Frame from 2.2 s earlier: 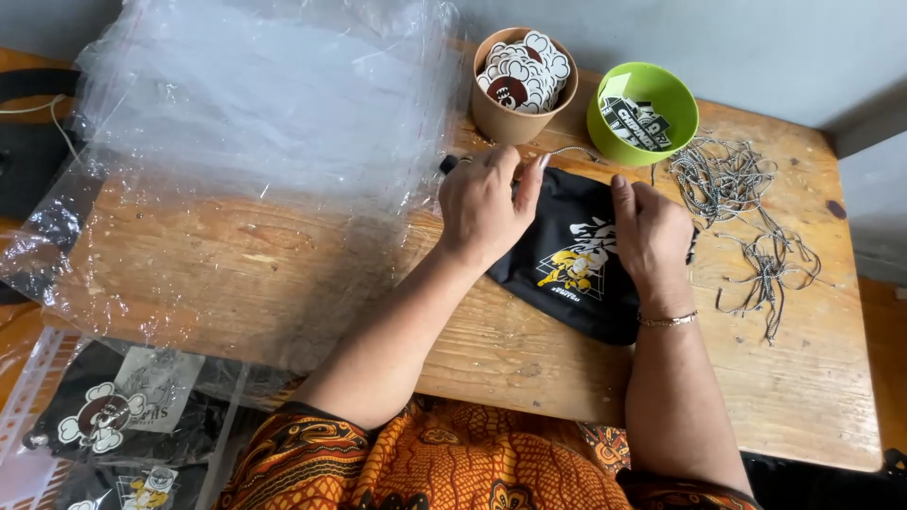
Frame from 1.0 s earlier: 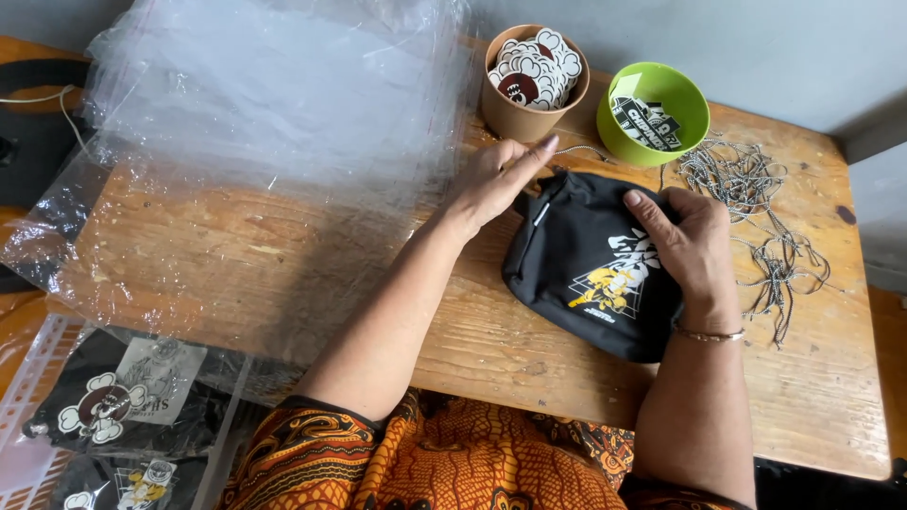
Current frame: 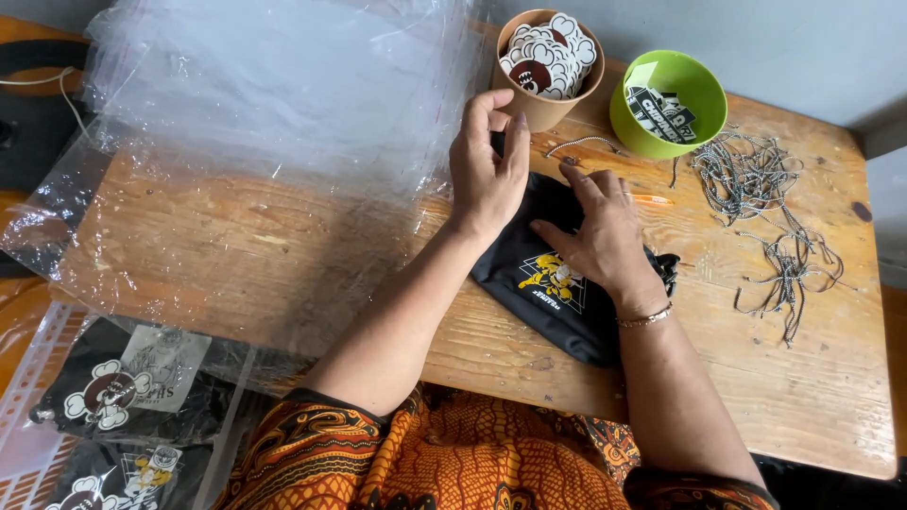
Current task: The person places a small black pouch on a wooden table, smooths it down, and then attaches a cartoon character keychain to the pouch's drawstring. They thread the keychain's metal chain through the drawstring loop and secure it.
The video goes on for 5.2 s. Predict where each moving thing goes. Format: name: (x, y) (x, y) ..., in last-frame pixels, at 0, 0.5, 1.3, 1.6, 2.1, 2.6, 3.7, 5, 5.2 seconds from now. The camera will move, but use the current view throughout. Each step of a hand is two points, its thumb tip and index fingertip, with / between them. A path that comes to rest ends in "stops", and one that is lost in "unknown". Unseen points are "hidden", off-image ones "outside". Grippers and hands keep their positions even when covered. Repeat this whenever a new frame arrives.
black pouch with cartoon print: (564, 269) (565, 272) (590, 280) (583, 274) (587, 280) (582, 276) (570, 276) (585, 258) (586, 260)
left hand: (519, 120)/(509, 99) (516, 124)/(511, 96) (564, 167)/(574, 149) (563, 138)/(553, 144) (567, 134)/(566, 140) (529, 114)/(532, 132) (520, 116)/(528, 139) (561, 121)/(549, 136) (550, 122)/(544, 134)
right hand: (536, 226)/(564, 162) (513, 208)/(519, 184) (554, 182)/(568, 203) (537, 205)/(548, 194) (551, 178)/(552, 195) (535, 182)/(540, 195) (512, 195)/(526, 193) (577, 191)/(580, 151) (578, 206)/(584, 175)

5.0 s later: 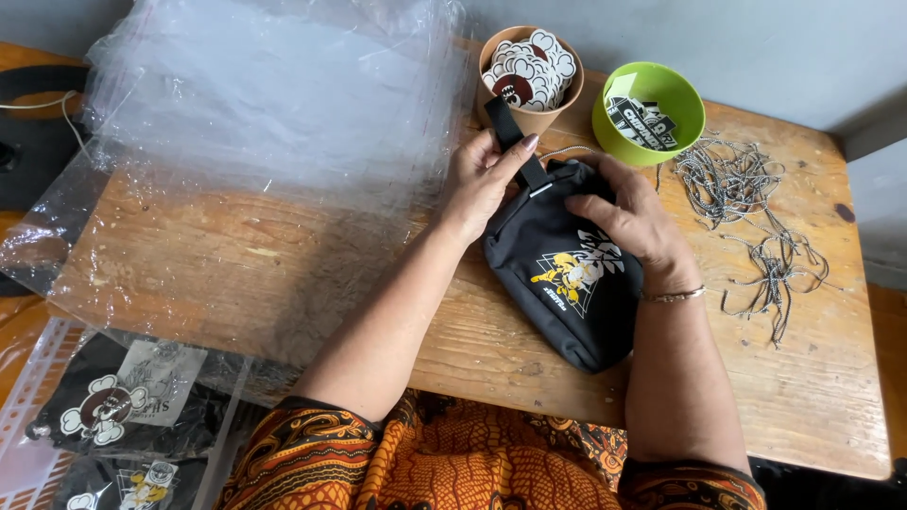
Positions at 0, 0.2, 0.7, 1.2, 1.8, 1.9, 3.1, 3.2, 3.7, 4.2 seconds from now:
black pouch with cartoon print: (570, 264) (571, 265) (563, 279) (564, 275) (545, 285) (539, 291) (548, 265) (546, 262) (545, 262) (548, 250)
left hand: (541, 132)/(530, 147) (530, 133)/(526, 145) (544, 196)/(534, 199) (545, 182)/(534, 213) (540, 222)/(522, 199) (538, 228)/(521, 203) (517, 218)/(512, 188) (520, 209)/(511, 181) (515, 205)/(506, 183) (512, 195)/(503, 173)
right hand: (559, 199)/(562, 160) (562, 213)/(567, 183) (553, 220)/(559, 196) (551, 222)/(556, 194) (525, 249)/(529, 199) (522, 252)/(525, 202) (527, 193)/(539, 201) (521, 190)/(539, 199) (519, 195)/(542, 170) (484, 242)/(512, 193)

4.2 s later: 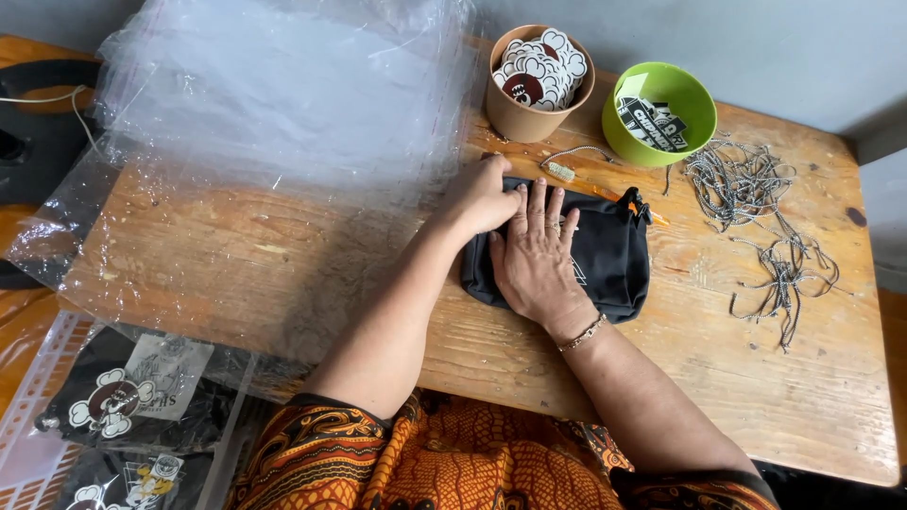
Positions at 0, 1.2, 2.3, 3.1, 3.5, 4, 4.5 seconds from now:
left hand: (521, 194)/(511, 172) (592, 223)/(565, 182) (555, 246)/(565, 192) (561, 227)/(562, 182) (556, 230)/(564, 184) (566, 234)/(567, 187) (563, 237)/(561, 204)
right hand: (492, 242)/(521, 193) (580, 252)/(604, 208) (545, 236)/(579, 200) (554, 239)/(598, 199) (522, 256)/(560, 205) (639, 201)/(651, 185) (617, 217)/(610, 203)

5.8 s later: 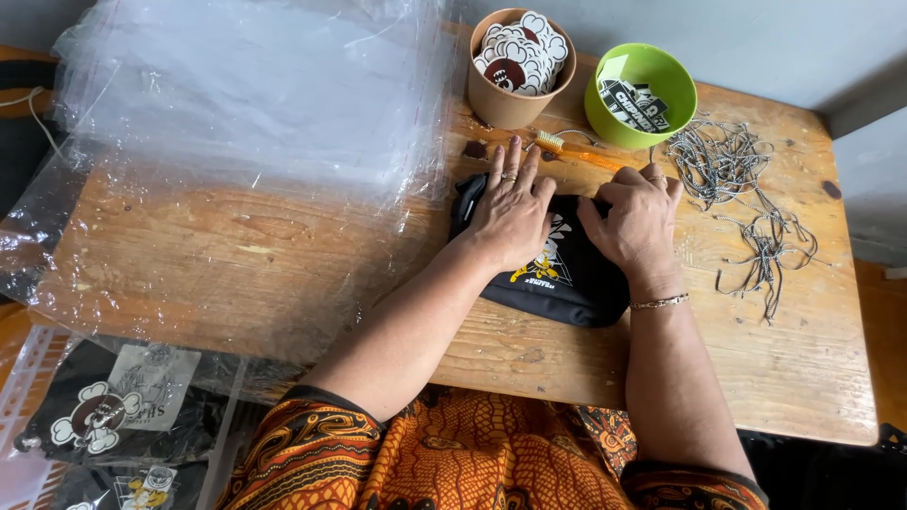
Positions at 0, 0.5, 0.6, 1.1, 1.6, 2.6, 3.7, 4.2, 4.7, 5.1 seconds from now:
left hand: (542, 218)/(543, 197) (540, 219)/(542, 196) (539, 217)/(541, 195) (531, 215)/(538, 189) (536, 213)/(539, 184) (545, 209)/(542, 163) (557, 232)/(566, 185) (534, 204)/(535, 190) (526, 189)/(523, 189) (554, 187)/(545, 179)
right hand: (580, 204)/(595, 208) (571, 209)/(580, 194) (573, 209)/(580, 192) (564, 219)/(570, 192) (558, 194)/(564, 180) (522, 236)/(562, 188) (583, 213)/(582, 195) (581, 211)/(590, 188) (534, 224)/(554, 185) (534, 226)/(557, 184)

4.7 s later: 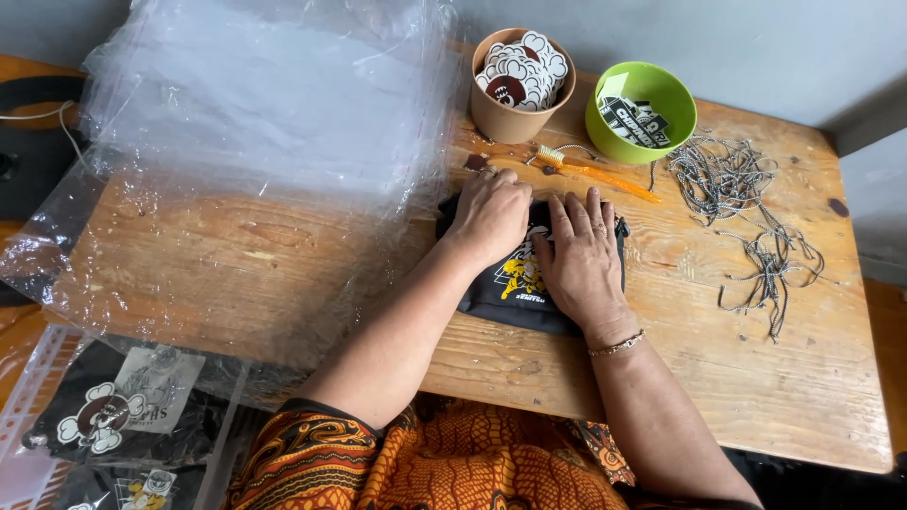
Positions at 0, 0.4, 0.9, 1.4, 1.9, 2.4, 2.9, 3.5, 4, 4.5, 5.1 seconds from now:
black pouch with cartoon print: (530, 264) (531, 264) (532, 256) (525, 250) (529, 262) (533, 261) (514, 272) (506, 270) (504, 270) (506, 270) (513, 280)
left hand: (526, 202)/(523, 203) (552, 201)/(543, 193) (588, 246)/(558, 198) (563, 263)/(546, 193) (567, 287)/(567, 195) (571, 239)/(572, 193) (590, 220)/(589, 180) (580, 208)/(588, 188) (565, 205)/(586, 179) (546, 204)/(571, 191) (547, 216)/(550, 209)
right hand: (532, 237)/(553, 199) (532, 239)/(556, 198) (564, 230)/(603, 181) (598, 216)/(628, 175) (594, 206)/(607, 201) (590, 210)/(607, 192) (570, 222)/(590, 192) (556, 228)/(585, 213) (548, 228)/(588, 210) (554, 232)/(589, 211) (560, 226)/(580, 198)

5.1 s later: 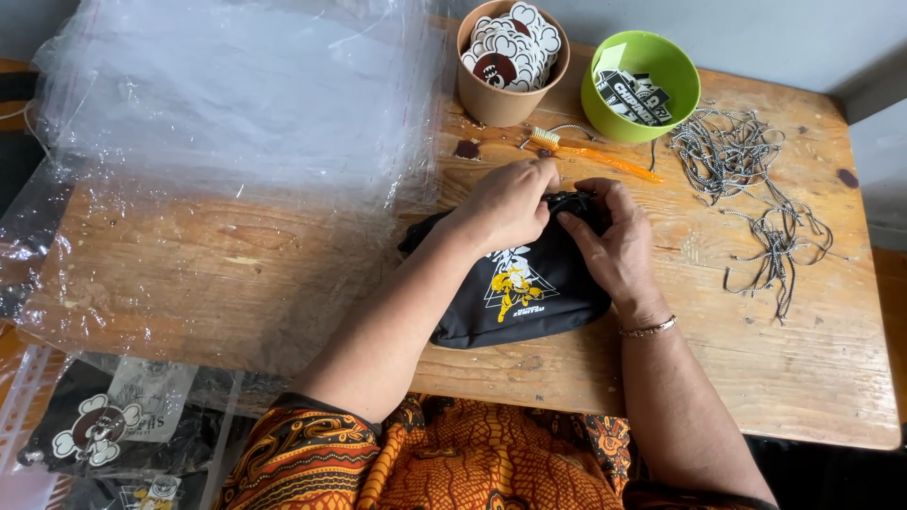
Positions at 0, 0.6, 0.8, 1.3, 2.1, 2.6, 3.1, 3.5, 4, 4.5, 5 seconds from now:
left hand: (543, 204)/(547, 196) (555, 207)/(549, 210) (566, 221)/(551, 217) (572, 212)/(558, 199) (584, 208)/(573, 198) (580, 209)/(577, 198) (574, 200)/(569, 196) (584, 211)/(569, 212) (579, 199)/(557, 215) (578, 194)/(565, 192) (577, 203)/(569, 193)
right hand: (557, 214)/(578, 183) (568, 213)/(587, 187) (572, 211)/(591, 187) (580, 215)/(589, 186) (584, 225)/(593, 187) (580, 221)/(589, 199) (590, 206)/(589, 204) (587, 213)/(589, 204) (587, 222)/(586, 197) (567, 222)/(572, 191) (572, 221)/(573, 182)

